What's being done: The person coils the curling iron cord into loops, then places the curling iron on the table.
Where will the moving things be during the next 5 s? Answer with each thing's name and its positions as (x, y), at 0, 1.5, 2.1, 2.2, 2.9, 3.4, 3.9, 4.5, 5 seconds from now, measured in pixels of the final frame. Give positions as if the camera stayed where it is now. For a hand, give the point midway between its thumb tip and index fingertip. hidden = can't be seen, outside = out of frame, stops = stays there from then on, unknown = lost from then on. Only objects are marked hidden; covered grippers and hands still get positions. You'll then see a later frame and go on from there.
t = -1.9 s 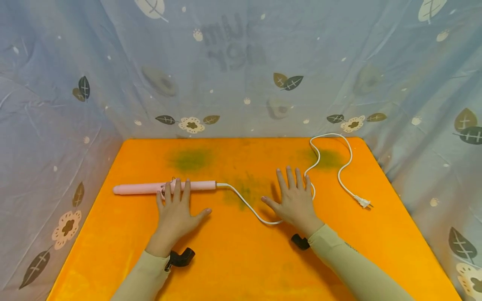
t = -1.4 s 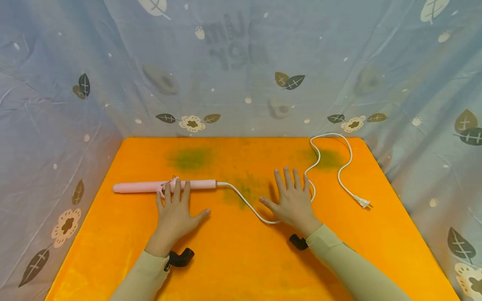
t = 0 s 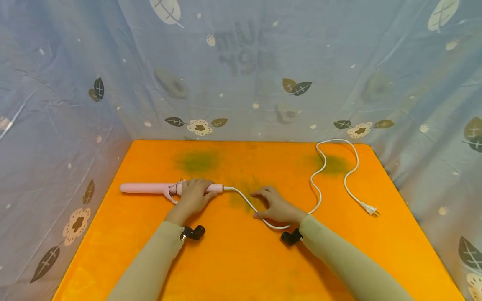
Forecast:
pink curling iron with white cord: (178, 189) (179, 190) (179, 190) (179, 189) (181, 186) (186, 183) (199, 187) (213, 195) (219, 194)
left hand: (217, 189) (216, 190) (210, 188) (209, 190) (207, 183) (211, 179) (226, 184) (236, 199) (240, 199)
right hand: (253, 206) (253, 206) (254, 207) (253, 207) (268, 199) (263, 204) (248, 211) (248, 200) (263, 187)

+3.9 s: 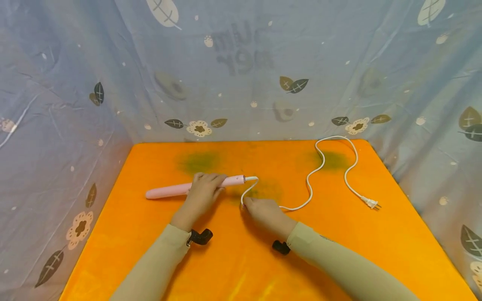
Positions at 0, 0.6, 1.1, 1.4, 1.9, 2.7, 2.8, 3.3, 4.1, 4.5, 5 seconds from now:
pink curling iron with white cord: (200, 186) (215, 194) (220, 192) (218, 186) (218, 180) (214, 188) (215, 189) (214, 193) (216, 194) (212, 185) (214, 195)
left hand: (227, 183) (238, 198) (242, 197) (240, 187) (240, 179) (238, 189) (239, 192) (241, 197) (239, 196) (236, 183) (241, 199)
right hand: (249, 208) (249, 197) (263, 184) (265, 189) (265, 205) (257, 205) (258, 203) (256, 195) (265, 191) (259, 209) (250, 192)

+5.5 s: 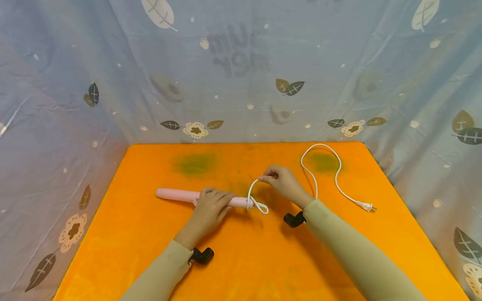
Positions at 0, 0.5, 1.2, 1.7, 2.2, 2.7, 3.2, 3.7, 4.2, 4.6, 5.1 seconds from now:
pink curling iron with white cord: (212, 199) (210, 195) (204, 190) (207, 194) (209, 197) (210, 202) (209, 202) (205, 192) (204, 190) (206, 196) (210, 204)
left hand: (236, 203) (234, 194) (230, 186) (234, 193) (236, 198) (236, 204) (234, 202) (230, 188) (229, 186) (231, 193) (238, 205)
right hand: (261, 180) (254, 198) (248, 212) (249, 200) (252, 197) (255, 187) (254, 189) (247, 203) (247, 211) (247, 207) (252, 196)

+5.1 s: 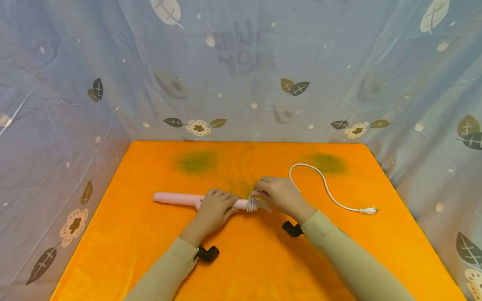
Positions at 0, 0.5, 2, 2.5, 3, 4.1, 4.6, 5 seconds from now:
pink curling iron with white cord: (212, 202) (214, 204) (204, 187) (208, 192) (212, 199) (214, 200) (210, 194) (210, 192)
left hand: (240, 204) (241, 207) (228, 181) (233, 188) (240, 198) (239, 202) (234, 193) (236, 189)
right hand: (255, 195) (259, 185) (245, 212) (247, 207) (252, 192) (262, 184) (252, 210) (251, 221)

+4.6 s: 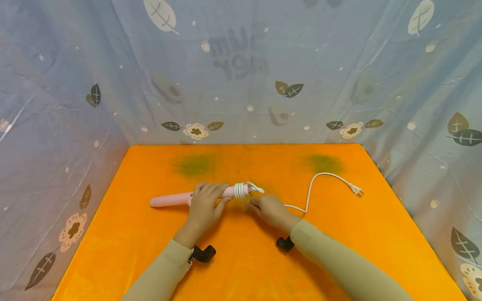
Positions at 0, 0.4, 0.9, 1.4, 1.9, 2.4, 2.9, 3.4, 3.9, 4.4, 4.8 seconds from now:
pink curling iron with white cord: (207, 196) (207, 193) (207, 196) (211, 200) (213, 205) (214, 206) (210, 193) (205, 190) (207, 190) (209, 195) (210, 199)
left hand: (232, 193) (233, 190) (233, 194) (238, 201) (241, 208) (241, 209) (233, 193) (230, 187) (232, 186) (236, 194) (238, 201)
right hand: (250, 211) (249, 221) (248, 216) (245, 204) (254, 186) (262, 181) (254, 192) (244, 214) (242, 216) (240, 207) (247, 197)

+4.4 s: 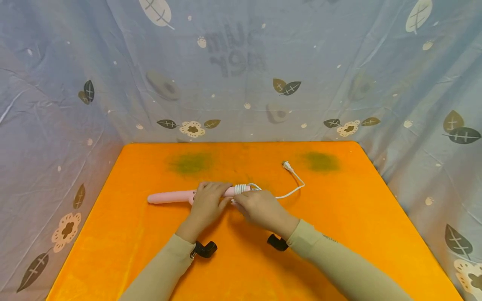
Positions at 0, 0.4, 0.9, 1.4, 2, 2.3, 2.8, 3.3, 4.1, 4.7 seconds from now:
pink curling iron with white cord: (206, 194) (207, 198) (208, 202) (206, 199) (204, 193) (205, 192) (204, 188) (206, 191) (212, 204) (213, 198)
left hand: (233, 193) (235, 200) (236, 206) (232, 201) (230, 191) (227, 189) (224, 187) (226, 190) (234, 206) (232, 199)
right hand: (238, 206) (244, 196) (247, 183) (250, 190) (241, 208) (244, 203) (241, 207) (237, 214) (246, 187) (257, 182)

